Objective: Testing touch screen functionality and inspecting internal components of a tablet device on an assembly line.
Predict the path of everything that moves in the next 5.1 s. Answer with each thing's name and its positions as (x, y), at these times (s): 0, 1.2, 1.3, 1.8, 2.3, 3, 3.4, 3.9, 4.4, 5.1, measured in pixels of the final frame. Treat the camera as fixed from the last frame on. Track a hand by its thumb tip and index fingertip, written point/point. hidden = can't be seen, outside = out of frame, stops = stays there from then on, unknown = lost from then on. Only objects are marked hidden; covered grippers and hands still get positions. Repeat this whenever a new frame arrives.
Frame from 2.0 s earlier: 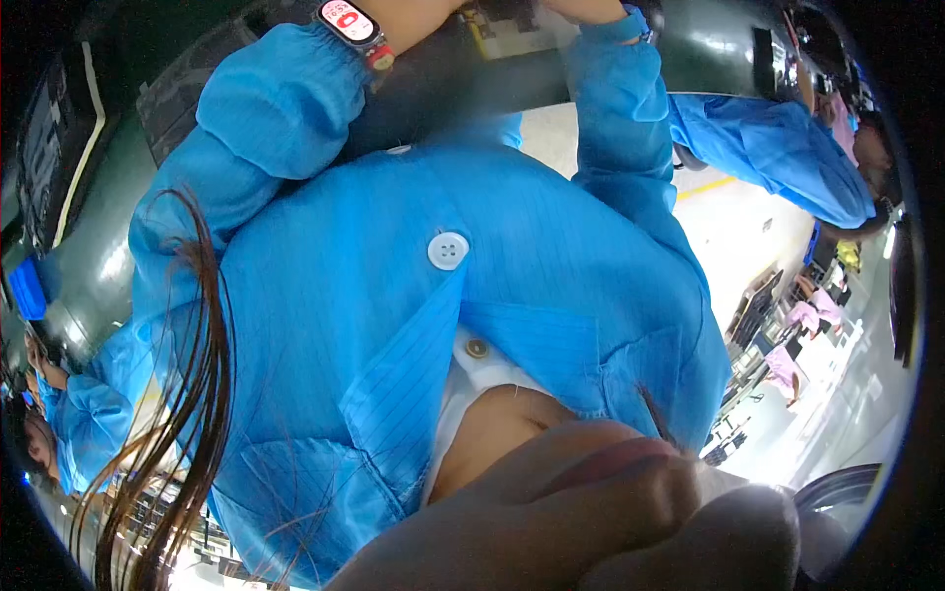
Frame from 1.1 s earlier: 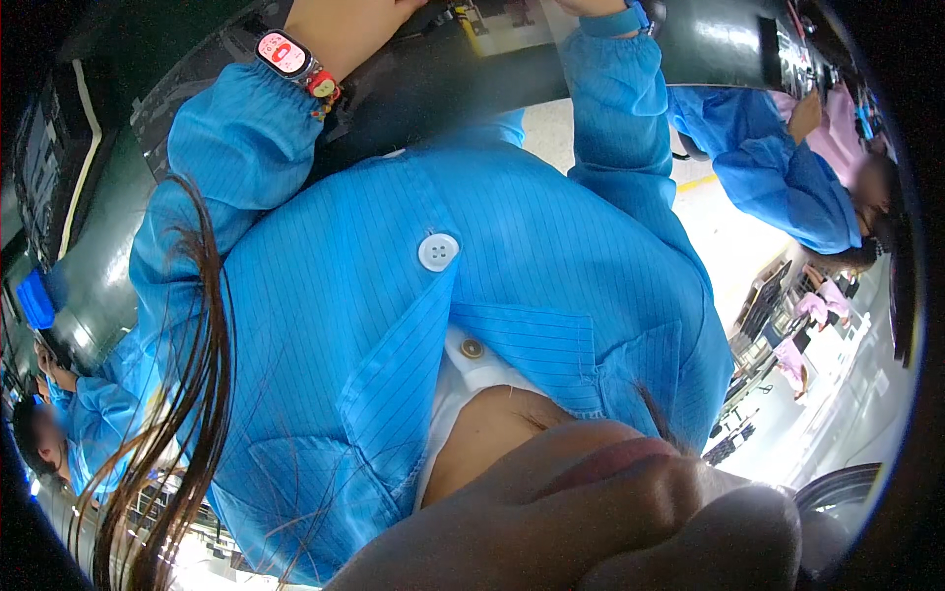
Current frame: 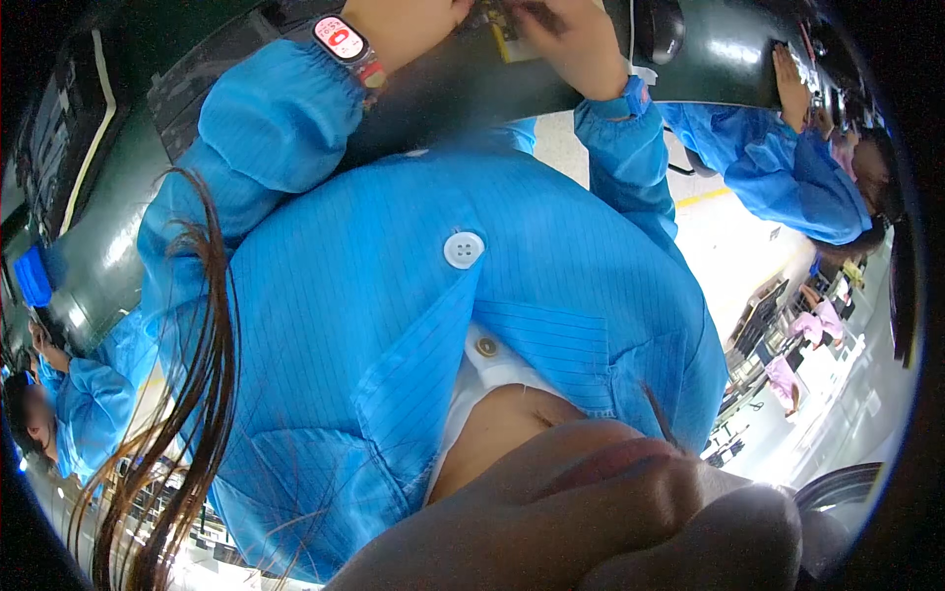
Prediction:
touchscreen tablet assembly: (369, 44) (401, 52) (410, 54) (358, 78) (308, 63) (316, 51) (321, 49) (308, 42) (309, 53) (301, 24)
left hand: outside outside outside (202, 120)/(173, 106) (189, 117)/(155, 91) (172, 49)/(208, 16) (141, 45)/(205, 9) (143, 40)/outside (138, 42)/outside (153, 47)/(202, 15)
right hand: (526, 12)/outside (514, 30)/(505, 12) (511, 25)/(497, 4) outside outside outside outside (359, 54)/(378, 20) (312, 133)/(325, 124) (139, 24)/(141, 7)

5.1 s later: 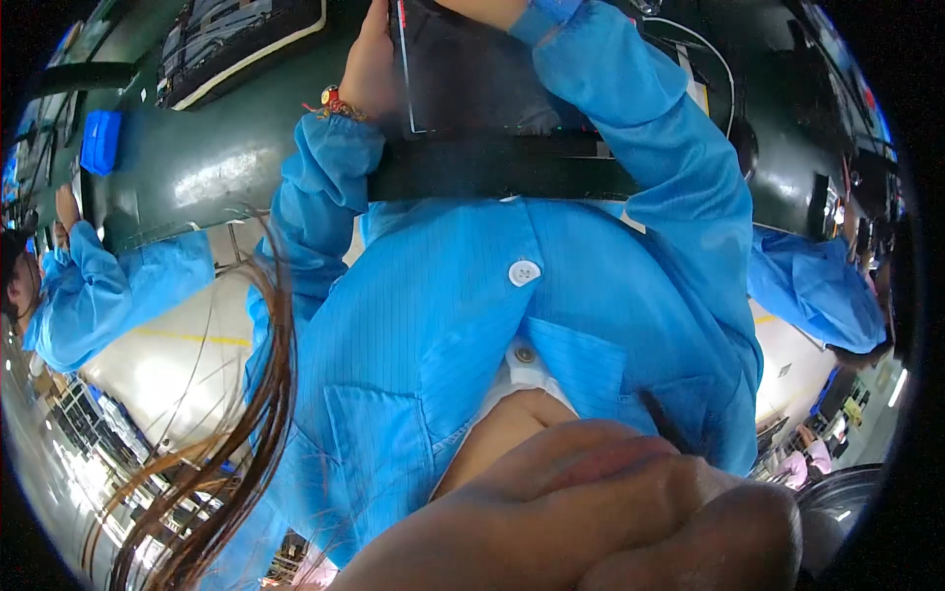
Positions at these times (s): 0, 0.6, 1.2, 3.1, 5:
touchscreen tablet assembly: (495, 62) (517, 70) (511, 63) stops
left hand: (369, 3)/(417, 5) (439, 39)/(450, 21) (431, 43)/(432, 18) (443, 41)/(437, 13) (437, 36)/(447, 15)
right hand: outside (630, 57)/outside (467, 57)/outside unknown

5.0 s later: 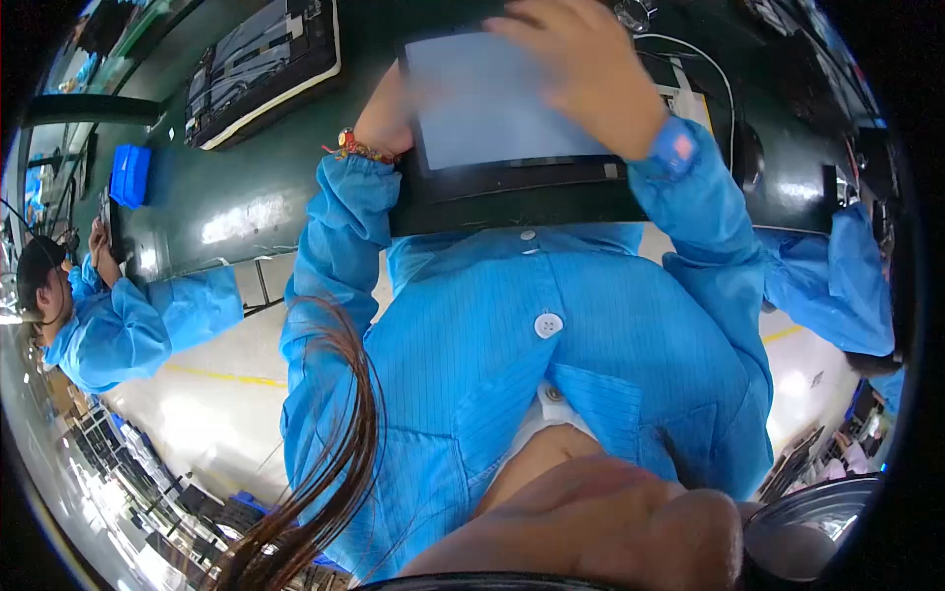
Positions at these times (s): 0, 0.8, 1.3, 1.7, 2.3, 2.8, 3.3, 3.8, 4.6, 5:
touchscreen tablet assembly: (509, 98) (516, 98) (514, 97) (517, 99) (513, 97) (515, 96) (499, 100) stops
clear protective film: (517, 98) (673, 123) hidden hidden hidden hidden hidden hidden hidden hidden
small round metal test piece: (635, 12) (635, 12) (635, 12) (635, 12) hidden hidden (627, 48) (647, 88) (625, 110) (623, 109)
left hand: (443, 78)/(451, 56) (379, 41)/(429, 57) (389, 45)/(440, 50) (391, 44)/(440, 47) (376, 45)/(413, 43) (379, 40)/(426, 41) (368, 42)/(414, 46) (366, 48)/(417, 43) (351, 55)/(394, 50) (357, 50)/(401, 49)
right hand: (558, 61)/(537, 45) (747, 93)/(739, 87) (567, 92)/(556, 40) (570, 124)/(560, 104) (611, 170)/(612, 163) (561, 175)/(555, 157) (622, 53)/(623, 43) (660, 95)/(650, 77) (643, 114)/(638, 99) (641, 112)/(636, 97)

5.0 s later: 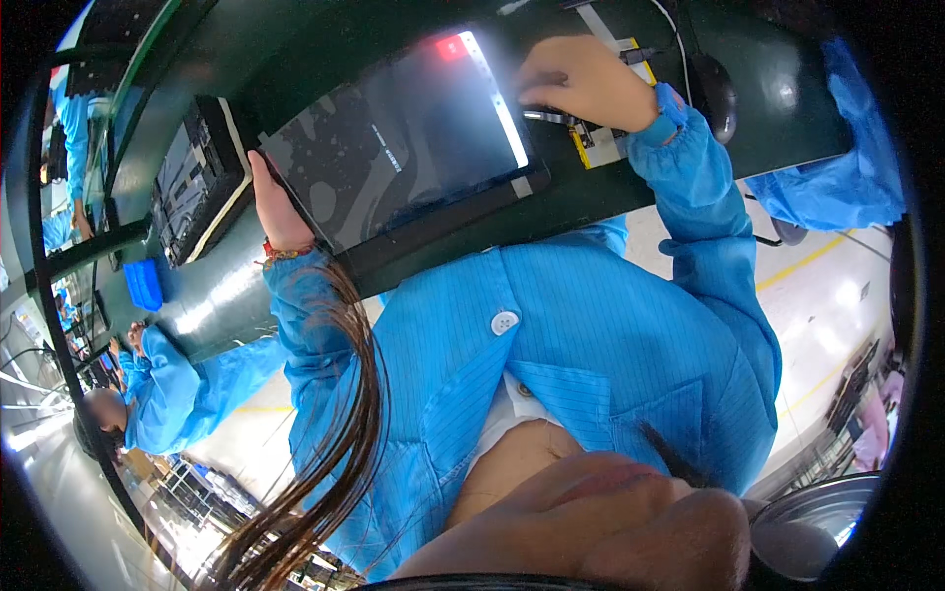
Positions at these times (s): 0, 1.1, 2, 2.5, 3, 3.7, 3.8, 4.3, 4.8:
small round metal test piece: (534, 84) outside (543, 37) (530, 74) (521, 76) outside hidden hidden hidden
left hand: (253, 157)/(291, 132) (266, 143)/(307, 127) (259, 155)/(296, 130) (250, 163)/(290, 134) (246, 158)/(279, 135) (265, 144)/(306, 127) stops
right hand: (527, 97)/(521, 79) (694, 66)/(699, 48) (530, 60)/(531, 31) (522, 78)/(514, 73) (508, 85)/(506, 78) (699, 79)/(702, 59) (701, 77)/(703, 56) (591, 142)/(575, 119) (564, 66)/(539, 39)

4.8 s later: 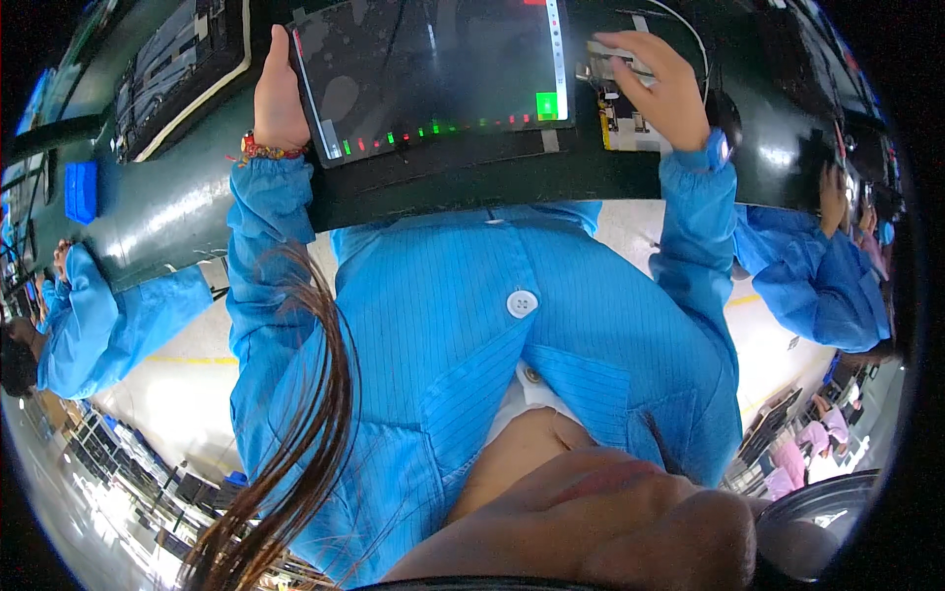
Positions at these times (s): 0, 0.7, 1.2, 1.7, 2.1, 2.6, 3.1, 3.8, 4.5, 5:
touchscreen tablet assembly: (431, 71) (439, 69) (430, 69) (428, 66) (411, 74) (409, 76) (424, 65) (431, 76) stops
small round metal test piece: hidden hidden hidden (581, 62) (566, 63) (568, 67) (577, 69) (599, 44) hidden hidden
left hand: (277, 33)/(327, 26) (279, 36)/(321, 32) (276, 36)/(323, 34) (276, 33)/(324, 23) (259, 43)/(303, 30) (258, 44)/(302, 32) (273, 34)/(322, 24) stops
right hand: (622, 59)/(610, 29) (597, 34)/(607, 17) (592, 16)/outside (592, 53)/(584, 44) (583, 60)/(578, 54) (582, 66)/(578, 61) (574, 75)/(561, 42) (584, 52)/(586, 35) (561, 110)/outside (643, 43)/(641, 33)

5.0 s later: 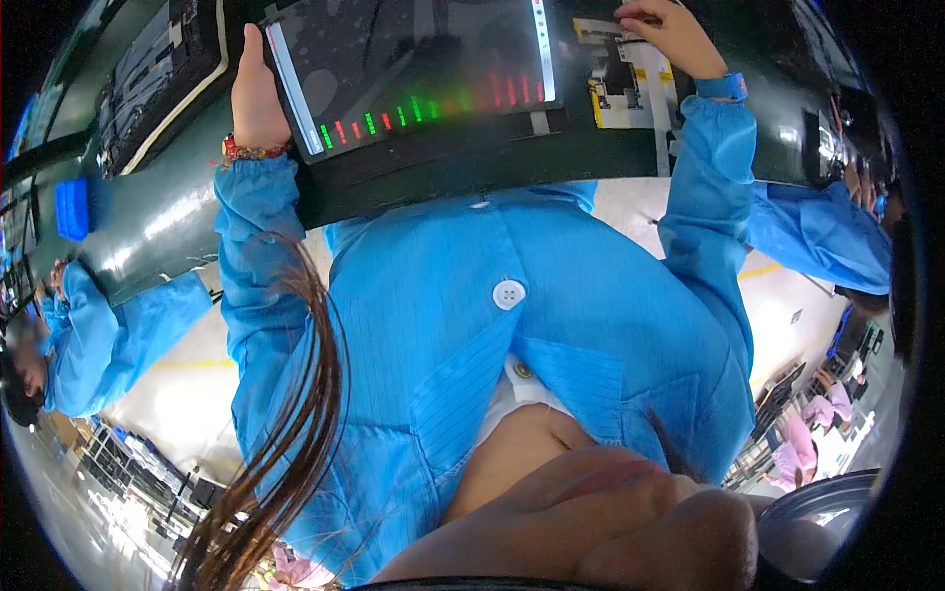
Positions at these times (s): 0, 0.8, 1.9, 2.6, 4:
touchscreen tablet assembly: (413, 62) (415, 70) (401, 74) (413, 84) outside
black pen: hidden hidden outside (610, 37) (629, 14)
left hand: (252, 34)/(297, 26) (255, 33)/(296, 21) (333, 148)/(375, 142) (476, 148)/(469, 77) outside
right hand: (629, 17)/(627, 7) (587, 79)/(588, 23) outside (528, 37)/(560, 46) (653, 12)/outside

